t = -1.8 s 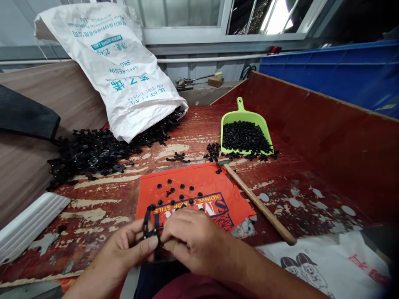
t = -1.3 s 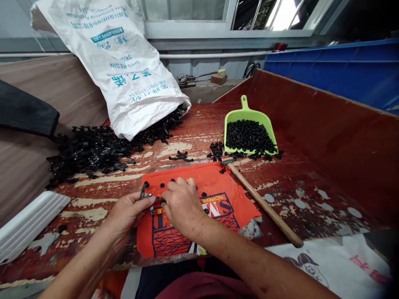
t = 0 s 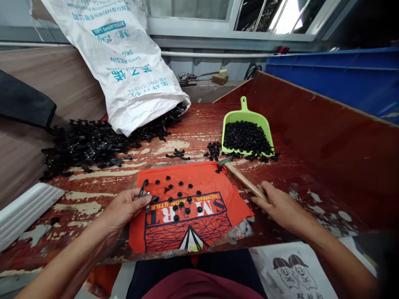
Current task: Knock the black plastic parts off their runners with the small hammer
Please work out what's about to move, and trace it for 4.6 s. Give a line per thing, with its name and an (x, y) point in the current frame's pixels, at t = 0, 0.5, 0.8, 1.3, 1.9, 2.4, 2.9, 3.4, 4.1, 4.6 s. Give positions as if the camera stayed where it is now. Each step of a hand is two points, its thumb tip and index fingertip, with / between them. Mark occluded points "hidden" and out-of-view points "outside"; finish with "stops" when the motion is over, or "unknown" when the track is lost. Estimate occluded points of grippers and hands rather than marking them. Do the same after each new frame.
small wooden-handled hammer: (252, 188) (200, 216) (190, 212) (191, 207) (192, 209) (185, 205) (192, 210) (243, 191) (250, 202) (250, 202)
black plastic runner piece: (147, 194) (145, 194) (146, 192) (143, 193) (144, 192) (147, 193) (147, 194) (140, 202) (148, 239) (146, 245)
left hand: (159, 199)/(152, 201) (155, 196)/(146, 203) (156, 196)/(148, 201) (158, 196)/(151, 199) (158, 195)/(152, 198) (157, 195)/(148, 202) (156, 195)/(146, 205) (140, 203)/(129, 214) (147, 233)/(143, 251) (148, 235)/(143, 254)
right hand: (256, 198)/(258, 199) (215, 229)/(200, 213) (203, 221)/(188, 198) (202, 224)/(189, 198) (203, 225)/(190, 199) (201, 223)/(189, 197) (204, 223)/(192, 198) (243, 191)/(239, 186) (158, 242)/(160, 238) (155, 251)/(164, 238)

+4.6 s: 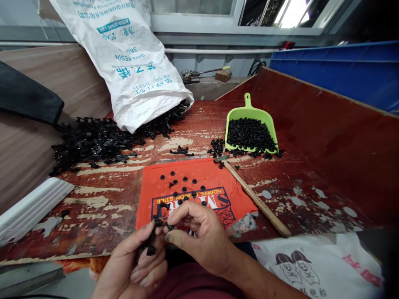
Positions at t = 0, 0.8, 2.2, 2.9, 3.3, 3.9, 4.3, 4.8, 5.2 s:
black plastic runner piece: (154, 234) (149, 236) (151, 239) (19, 266) (109, 243) (133, 218) (149, 222) stops
left hand: (155, 225)/(151, 243) (149, 229)/(152, 243) (168, 244)/(166, 237) (33, 259)/(21, 265) (122, 247)/(119, 251) (148, 222)/(143, 223) (157, 218)/(154, 227) (165, 225)/(162, 222) (167, 225)/(163, 224)
right hand: (163, 238)/(171, 228) (164, 239)/(166, 232) (183, 250)/(182, 253) (147, 258)/(135, 266) (190, 220)/(185, 221) (160, 221)/(163, 224) (161, 222)/(161, 222) (174, 216)/(171, 208) (246, 193)/(254, 196)

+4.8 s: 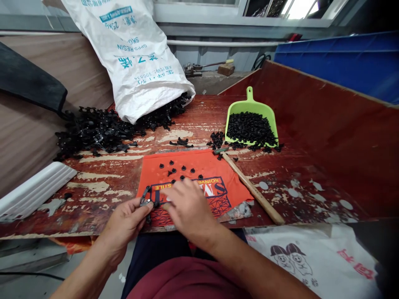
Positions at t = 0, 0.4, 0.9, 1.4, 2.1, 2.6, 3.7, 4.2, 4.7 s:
small wooden-handled hammer: (249, 185) (247, 183) (212, 204) (191, 214) (193, 210) (187, 217) (215, 202) stops
black plastic runner piece: (148, 202) (148, 202) (147, 201) (145, 202) (147, 201) (146, 205) (151, 182) (155, 184) (150, 195)
left hand: (162, 205)/(160, 204) (164, 205)/(160, 205) (161, 204)/(157, 204) (154, 202)/(154, 206) (157, 203)/(150, 210) (160, 205)/(155, 207) (163, 183)/(153, 185) (165, 186)/(160, 181) (140, 187)/(136, 189)
right hand: (171, 199)/(169, 192) (243, 183)/(251, 186) (228, 220)/(214, 202) (209, 231)/(192, 206) (212, 230)/(196, 203) (208, 232)/(192, 206) (225, 217)/(215, 194) stops

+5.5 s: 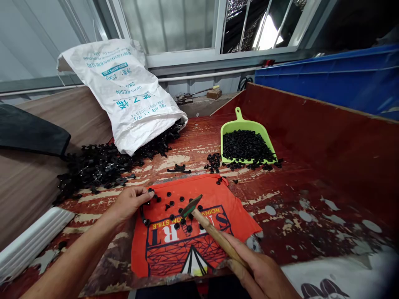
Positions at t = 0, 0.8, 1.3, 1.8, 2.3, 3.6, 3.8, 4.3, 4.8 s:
small wooden-handled hammer: (218, 238) (214, 235) (203, 212) (188, 208) (186, 199) (188, 201) (189, 199) (187, 205) (187, 198)
left hand: (157, 192)/(146, 202) (160, 192)/(148, 201) (158, 193)/(152, 203) (157, 192)/(153, 201) (155, 192)/(154, 199) (158, 191)/(158, 198) stops
right hand: (229, 258)/(214, 228) (226, 255)/(211, 223) (216, 225)/(200, 205) (198, 216)/(187, 197) (196, 217)/(185, 192) (202, 211)/(189, 192) (203, 211)/(190, 192) (198, 213)/(187, 195) (197, 214)/(187, 191)

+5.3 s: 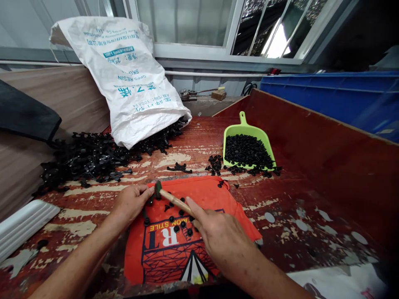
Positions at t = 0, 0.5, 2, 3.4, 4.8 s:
small wooden-handled hammer: (188, 209) (191, 201) (260, 211) stops
black plastic runner piece: (180, 168) (180, 168) (180, 168) (154, 203) (140, 219)
right hand: (202, 218)/(190, 196) (201, 216)/(191, 191) (262, 215)/(255, 199) (261, 214)/(255, 204) (159, 205)/(162, 208)

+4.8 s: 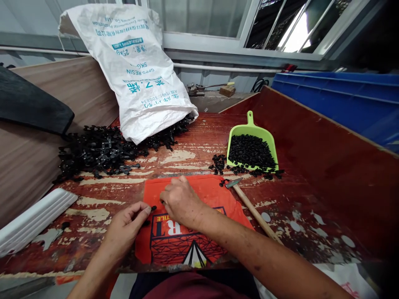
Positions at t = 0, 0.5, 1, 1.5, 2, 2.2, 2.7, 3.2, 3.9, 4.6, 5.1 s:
small wooden-handled hammer: (256, 214) (256, 214) (260, 206) (208, 214) (198, 208) (200, 216) (195, 207) (225, 216) (225, 235) (215, 223) (205, 230)
black plastic runner piece: (148, 213) (155, 207) (158, 208) (157, 207) (158, 206) (157, 204) (157, 205) (157, 206) (170, 209) stops
left hand: (153, 207)/(150, 216) (161, 201)/(155, 212) (163, 205)/(156, 214) (158, 205)/(151, 212) (162, 203)/(152, 211) (161, 202)/(150, 211) (161, 203)/(152, 212) (164, 207)/(160, 202) (181, 209)/(170, 201) (179, 208)/(167, 203) (179, 208)/(168, 205)
right hand: (165, 201)/(167, 204) (233, 196)/(232, 193) (255, 207)/(255, 206) (210, 219)/(197, 206) (195, 217)/(185, 194) (196, 217)/(185, 197) (191, 215)/(182, 192) (225, 219)/(212, 195) (226, 240)/(214, 216) (217, 230)/(205, 203) (204, 235)/(193, 209)

